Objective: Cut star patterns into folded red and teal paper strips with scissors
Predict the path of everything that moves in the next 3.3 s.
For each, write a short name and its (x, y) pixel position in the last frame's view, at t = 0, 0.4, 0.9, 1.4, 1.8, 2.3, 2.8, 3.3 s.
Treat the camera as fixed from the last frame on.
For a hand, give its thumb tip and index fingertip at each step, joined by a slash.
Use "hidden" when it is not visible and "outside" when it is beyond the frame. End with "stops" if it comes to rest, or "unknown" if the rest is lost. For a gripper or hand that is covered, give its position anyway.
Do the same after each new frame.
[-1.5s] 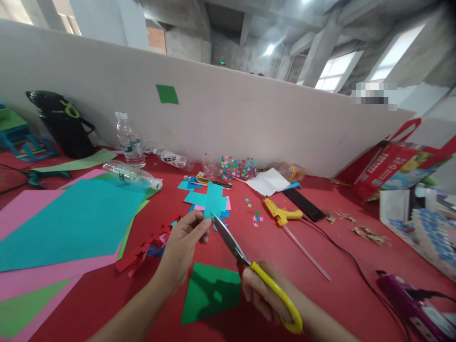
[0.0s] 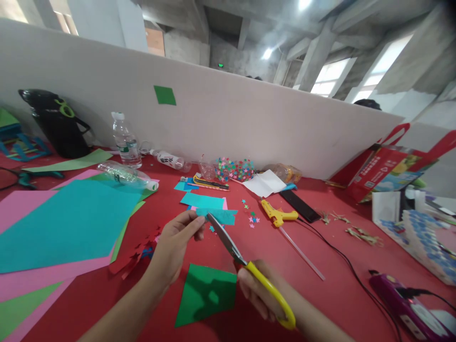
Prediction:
teal paper strip: (217, 217) (215, 220) (216, 223) stops
right hand: (232, 267)/(244, 294) (233, 271)/(245, 296) (235, 271)/(249, 294) (236, 269)/(252, 292) stops

